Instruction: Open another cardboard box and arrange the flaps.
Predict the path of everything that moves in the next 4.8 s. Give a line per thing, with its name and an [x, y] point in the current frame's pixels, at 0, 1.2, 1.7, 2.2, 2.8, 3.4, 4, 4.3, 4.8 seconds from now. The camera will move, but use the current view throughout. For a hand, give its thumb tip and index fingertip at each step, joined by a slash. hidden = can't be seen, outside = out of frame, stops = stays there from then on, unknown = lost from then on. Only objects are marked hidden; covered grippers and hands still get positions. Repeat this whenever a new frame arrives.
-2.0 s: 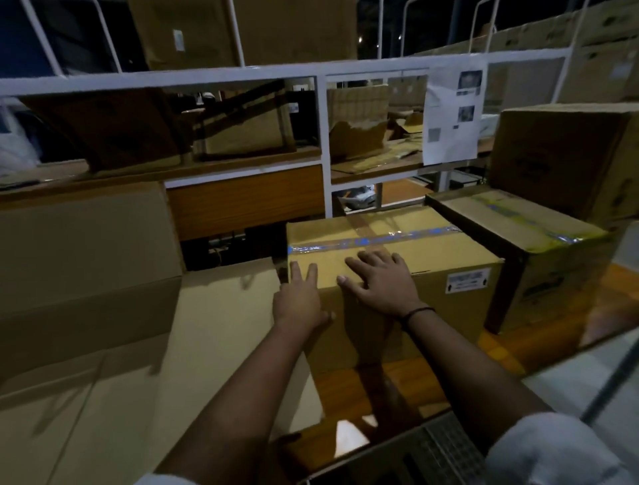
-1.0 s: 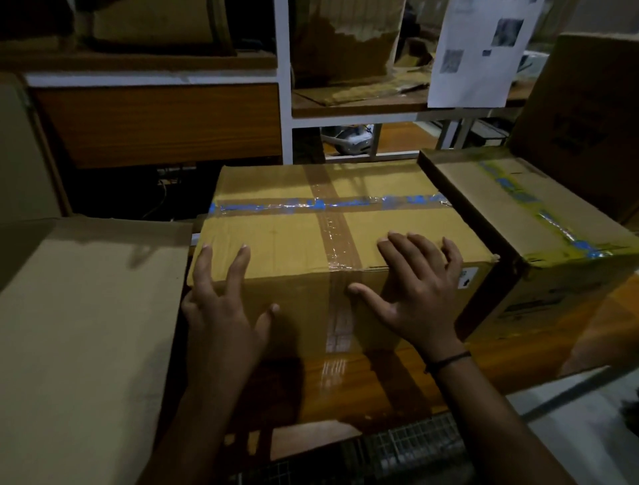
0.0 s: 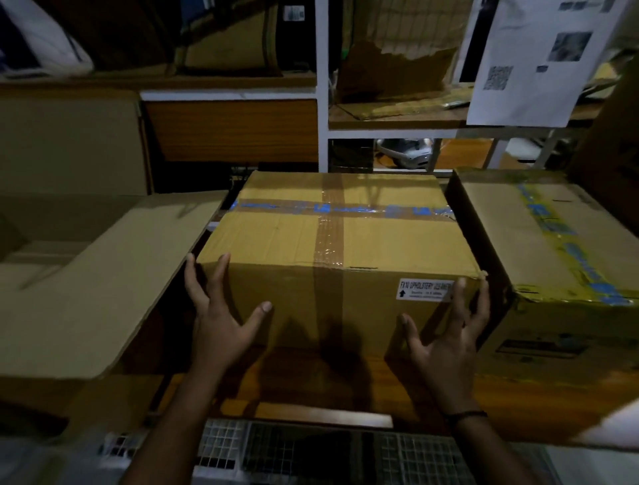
yellow cardboard box with brown tape: [337, 262] [321, 228] [319, 263] [322, 276] [315, 295] [322, 296] [316, 273] [306, 283] [307, 283]
left hand: [268, 303]/[225, 253] [219, 229]/[185, 203] [236, 287]/[161, 249] [261, 225]/[220, 193] [315, 253]/[311, 226] [319, 246]/[310, 222] [318, 224]/[317, 196] [319, 196]/[309, 145] [302, 286]/[303, 269]
right hand: [406, 318]/[463, 278] [419, 226]/[463, 203] [401, 307]/[474, 275] [394, 217]/[427, 197] [302, 284]/[318, 241] [448, 253]/[475, 247] [330, 246]/[351, 204] [314, 241]/[332, 158] [291, 318]/[319, 277]

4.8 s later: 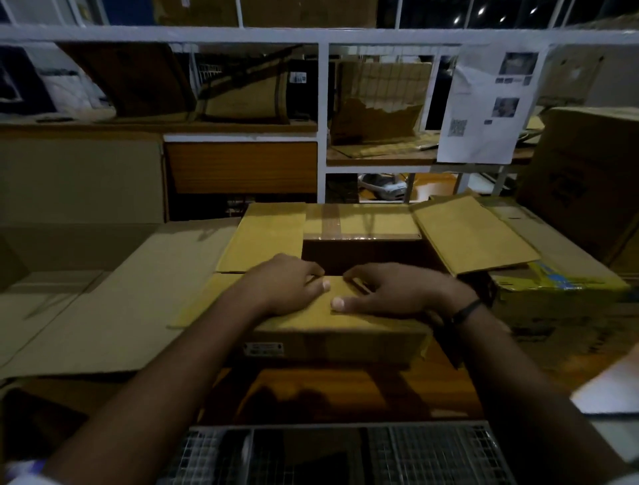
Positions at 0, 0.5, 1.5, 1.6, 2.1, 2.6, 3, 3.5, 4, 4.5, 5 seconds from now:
yellow cardboard box with brown tape: [334, 280] [336, 284] [344, 292] [343, 298] [333, 315] [322, 306] [326, 311] [326, 316] [328, 320] [333, 318] [328, 310]
left hand: [330, 282]/[325, 272] [331, 301]/[323, 271] [269, 270]/[234, 250] [295, 271]/[274, 248] [322, 288]/[312, 261] [303, 233]/[293, 197] [303, 241]/[296, 207] [297, 238]/[295, 211] [299, 247]/[294, 207] [300, 248]/[292, 208] [290, 239]/[295, 216]
right hand: [332, 300]/[341, 277] [340, 307]/[354, 282] [322, 319]/[332, 297] [325, 329]/[332, 306] [351, 292]/[349, 273] [338, 223]/[338, 185] [339, 236]/[337, 206] [344, 231]/[339, 214] [345, 238]/[338, 207] [401, 246]/[414, 217] [356, 241]/[365, 215]

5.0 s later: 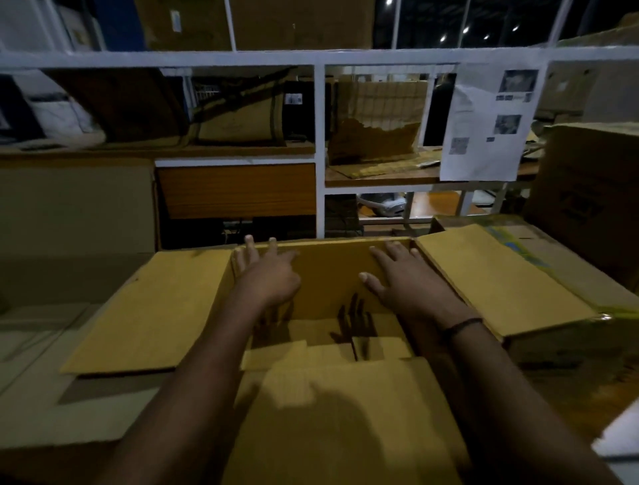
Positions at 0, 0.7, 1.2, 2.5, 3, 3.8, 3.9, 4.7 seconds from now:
yellow cardboard box with brown tape: [334, 350] [340, 323] [336, 321] [335, 318] [338, 315] [349, 315] [351, 308] [376, 206]
left hand: [291, 271]/[295, 245] [303, 305]/[292, 334] [304, 300]/[299, 324] [281, 350]/[266, 318] [285, 357]/[246, 307] [279, 330]/[242, 268] [279, 323]/[239, 258] [284, 201]/[242, 113]
right hand: [363, 273]/[370, 243] [324, 306]/[332, 327] [317, 327]/[324, 313] [377, 319]/[389, 291] [402, 346]/[440, 295] [423, 327]/[440, 268] [429, 321]/[448, 259] [472, 221]/[512, 151]

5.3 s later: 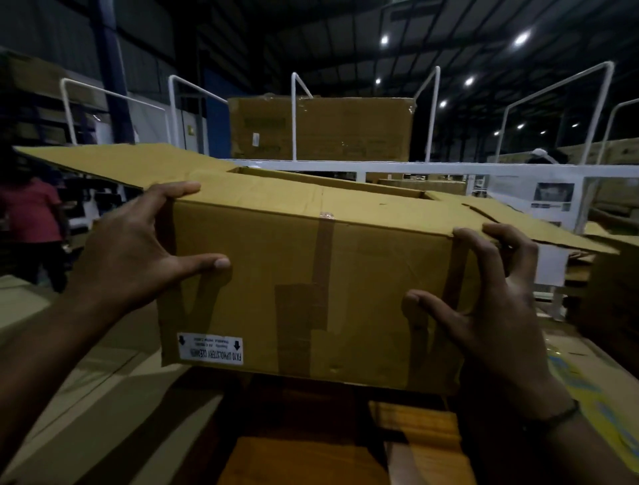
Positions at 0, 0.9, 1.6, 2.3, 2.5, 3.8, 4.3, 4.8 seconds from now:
yellow cardboard box with brown tape: [319, 282] outside outside outside outside outside outside outside
left hand: [220, 265]/[198, 182] outside outside outside outside outside outside outside
right hand: [416, 297]/[457, 231] [69, 310]/[115, 254] outside/[28, 264] outside outside outside/[37, 322] outside outside

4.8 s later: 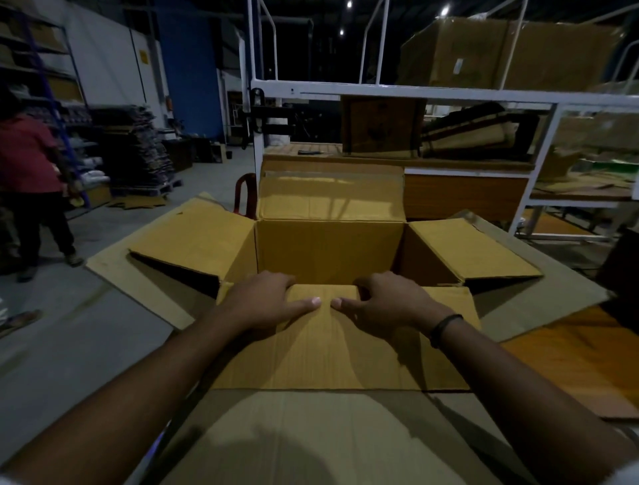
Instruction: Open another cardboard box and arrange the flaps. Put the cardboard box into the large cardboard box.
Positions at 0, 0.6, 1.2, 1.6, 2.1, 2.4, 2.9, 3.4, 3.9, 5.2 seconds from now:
yellow cardboard box with brown tape: [337, 290] [337, 290] [337, 289] [339, 289] [332, 283] [331, 286] [333, 285] [332, 288] [568, 213] [568, 213]
left hand: [321, 299]/[296, 300] [322, 288]/[287, 306] [302, 271]/[286, 303] [300, 270]/[286, 302] [286, 273]/[251, 261] [284, 277]/[244, 262] [316, 277]/[283, 282] [360, 267]/[336, 287] [511, 238]/[486, 239] outside
right hand: [334, 301]/[356, 304] [337, 285]/[357, 306] [321, 279]/[337, 304] [321, 277]/[334, 303] [398, 257]/[419, 267] [408, 257]/[434, 268] [378, 266]/[397, 299] [367, 265]/[377, 285] [520, 244]/[529, 238] outside

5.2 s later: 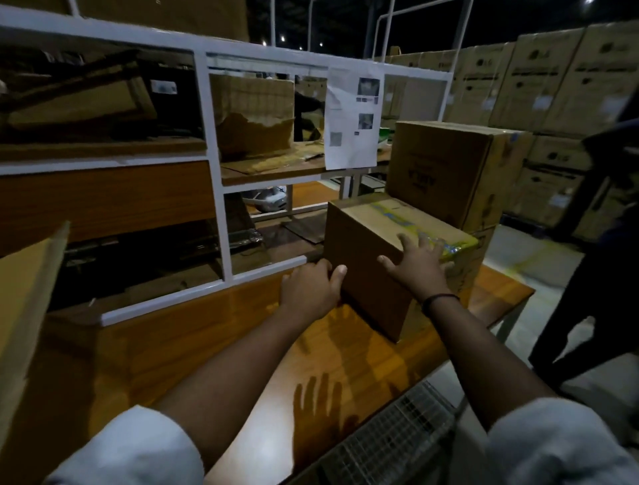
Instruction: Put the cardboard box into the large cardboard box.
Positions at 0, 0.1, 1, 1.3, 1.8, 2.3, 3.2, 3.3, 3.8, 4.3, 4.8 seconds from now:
small cardboard box with yellow and blue tape: [394, 260] [395, 259] [348, 265] [312, 273] [307, 277] [328, 298] [325, 294] [325, 292] [315, 298] stops
left hand: [342, 265]/[330, 274] [343, 250]/[333, 261] [297, 238]/[294, 229] [262, 264]/[252, 251] [277, 323]/[258, 322] [266, 311]/[241, 307] [275, 242]/[253, 238] [337, 257]/[327, 255] [256, 274]/[211, 263] [242, 287]/[222, 288] [303, 279]/[295, 273]
right hand: [380, 259]/[399, 238] [377, 258]/[395, 240] [402, 252]/[397, 246] [374, 246]/[368, 238] [365, 283]/[369, 267] [386, 266]/[384, 244] [343, 242]/[341, 232] [331, 249]/[327, 235] [323, 255]/[316, 238] [322, 257]/[315, 238] [330, 251]/[338, 226]

